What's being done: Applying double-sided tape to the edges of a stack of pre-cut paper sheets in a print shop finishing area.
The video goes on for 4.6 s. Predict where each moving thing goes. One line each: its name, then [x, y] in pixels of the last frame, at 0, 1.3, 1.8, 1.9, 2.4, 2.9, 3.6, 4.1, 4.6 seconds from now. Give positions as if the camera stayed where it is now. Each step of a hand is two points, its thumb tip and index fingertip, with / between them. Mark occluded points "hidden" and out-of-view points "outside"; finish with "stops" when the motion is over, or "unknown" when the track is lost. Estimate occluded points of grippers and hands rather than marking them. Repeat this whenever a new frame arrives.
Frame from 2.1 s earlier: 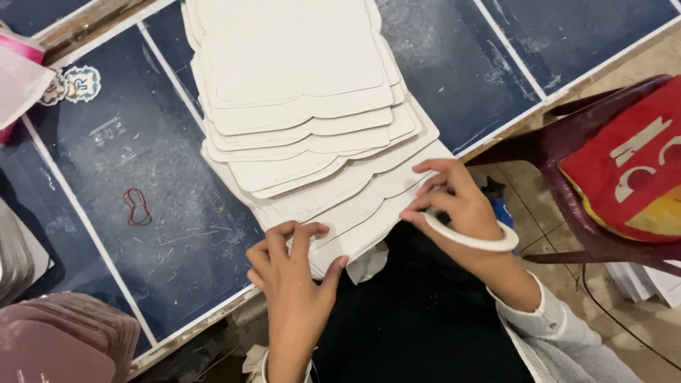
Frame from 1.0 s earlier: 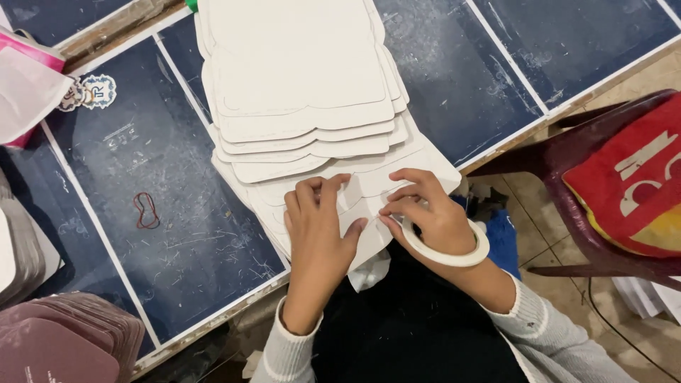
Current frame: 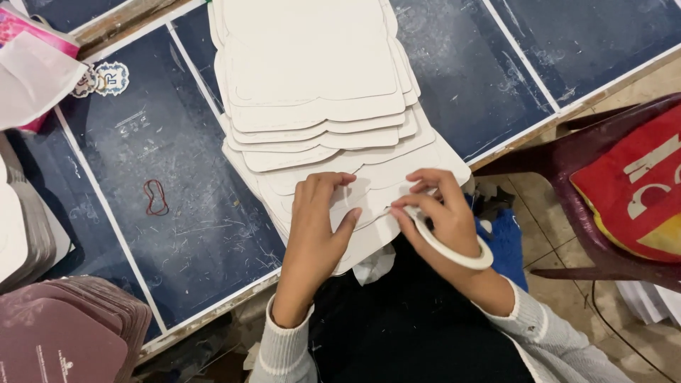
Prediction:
white double-sided tape roll: [452, 240] [439, 235] [443, 229] [444, 228] [452, 221] [448, 223] [457, 244] [431, 266] [432, 269]
left hand: [357, 216]/[353, 178] [300, 235]/[297, 211] [303, 232]/[298, 212] [305, 232]/[298, 211] [326, 239]/[298, 210] [323, 239]/[305, 213] [375, 216]/[352, 175] [345, 245]/[327, 211] [352, 257]/[327, 222]
right hand: [393, 208]/[396, 204] [372, 218]/[385, 226] [377, 219]/[391, 224] [378, 218]/[392, 223] [383, 207]/[393, 209] [384, 205]/[394, 208] [400, 212]/[399, 211] [365, 260]/[368, 256] [366, 258]/[361, 250]

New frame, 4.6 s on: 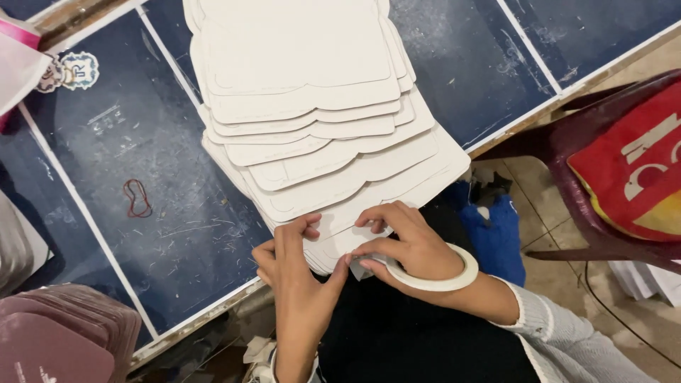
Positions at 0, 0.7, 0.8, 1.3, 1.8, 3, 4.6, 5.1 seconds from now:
white double-sided tape roll: [431, 266] [456, 262] [455, 264] [495, 251] [470, 292] [457, 305] [436, 278] [435, 276]
short white strip of tape: hidden hidden hidden hidden hidden [378, 320] hidden [216, 371]
left hand: [347, 256]/[320, 220] [360, 257]/[355, 236] [367, 252]/[363, 240] [310, 272]/[310, 258] [375, 284]/[377, 281] [380, 329]/[327, 279] [211, 366]/[175, 341] [202, 369]/[188, 357]
right hand: [362, 257]/[357, 249] [383, 277]/[372, 241] [382, 278]/[371, 243] [413, 239]/[422, 233] [390, 283]/[387, 278] [376, 301]/[390, 289] [361, 278]/[363, 258] [359, 278]/[360, 259]

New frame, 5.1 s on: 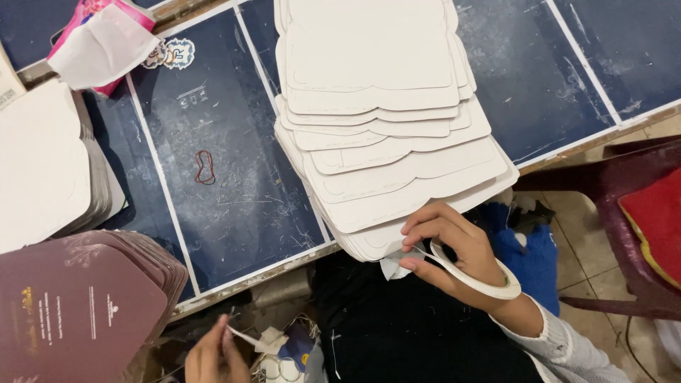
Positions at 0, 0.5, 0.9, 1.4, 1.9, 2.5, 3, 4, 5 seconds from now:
white double-sided tape roll: [476, 268] [474, 268] [483, 275] [491, 261] [511, 263] [481, 248] [481, 251] [524, 236] [481, 260]
fanned stack of white pre-cut sheets: [383, 122] [383, 122] [383, 122] [383, 122] [383, 122] [383, 122] [383, 122] [387, 108] [384, 117]
left hand: [232, 332]/[221, 319] [269, 324]/[259, 333] [366, 295]/[361, 312] [429, 260]/[426, 252] [399, 242]/[384, 208] [382, 241]/[378, 237] [389, 247]/[373, 241] [399, 206]/[422, 177] [396, 219]/[388, 188]
right hand: [400, 260]/[403, 243] [399, 272]/[401, 246] [406, 292]/[403, 258] [435, 292]/[418, 243] [435, 232]/[439, 223] [409, 241]/[416, 242] [411, 238]/[415, 234] [453, 198]/[461, 194] [412, 242]/[416, 239]

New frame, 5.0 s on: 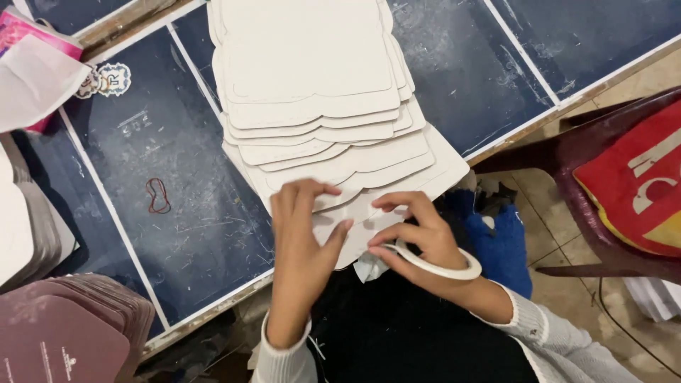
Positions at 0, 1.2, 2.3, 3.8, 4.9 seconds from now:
white double-sided tape roll: [437, 256] [476, 238] [444, 256] [447, 223] [419, 262]
left hand: [353, 226]/[341, 196] [378, 228]/[383, 189] [357, 221]/[345, 174] [352, 219]/[366, 163] [335, 240]/[323, 198]
right hand: [370, 248]/[374, 244] [405, 214]/[410, 212] [378, 242]/[380, 232] [385, 206]/[387, 195] [356, 255]/[359, 251]

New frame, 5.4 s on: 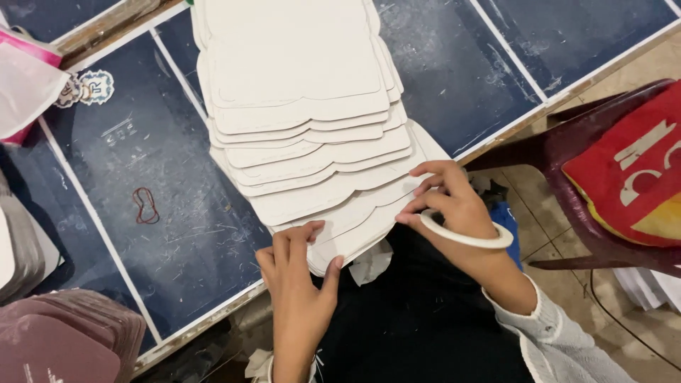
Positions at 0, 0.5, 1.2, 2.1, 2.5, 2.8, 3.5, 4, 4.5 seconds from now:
white double-sided tape roll: [466, 228] [465, 231] [447, 226] [410, 263] [455, 226] [454, 228] [446, 224] [442, 250] [423, 261]
left hand: [340, 257]/[323, 226] [400, 226]/[374, 190] [362, 212]/[339, 179] [338, 253]/[308, 243] [340, 254]/[319, 238] [390, 228]/[370, 199] [364, 216]/[334, 180] [354, 218]/[329, 185] [345, 256]/[315, 241]
right hand: [396, 220]/[403, 214] [399, 212]/[408, 209] [390, 198]/[390, 196] [346, 256]/[346, 249] [395, 213]/[404, 214] [396, 213]/[404, 211] [389, 195]/[386, 191] [378, 239]/[379, 234] [361, 257]/[359, 239]

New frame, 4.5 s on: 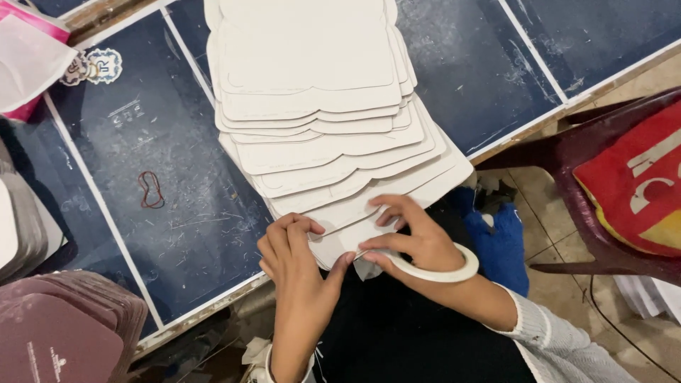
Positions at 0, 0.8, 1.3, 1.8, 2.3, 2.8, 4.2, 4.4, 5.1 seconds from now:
white double-sided tape roll: [432, 261] [481, 235] [453, 227] [431, 256] [435, 256] [460, 231] [429, 252] [420, 254] [470, 227]
left hand: [351, 251]/[322, 235] [366, 210]/[373, 183] [371, 212]/[352, 170] [350, 221]/[330, 179] [349, 246]/[318, 210] [384, 225]/[361, 172] [341, 237]/[321, 195] [350, 254]/[321, 220] [382, 232]/[364, 187]
right hand: [368, 254]/[367, 235] [410, 211]/[417, 204] [393, 198]/[394, 195] [367, 247]/[369, 242] [369, 243]/[366, 229] [403, 212]/[413, 214] [366, 251]/[366, 250] [356, 251]/[360, 250] [406, 211]/[419, 210]

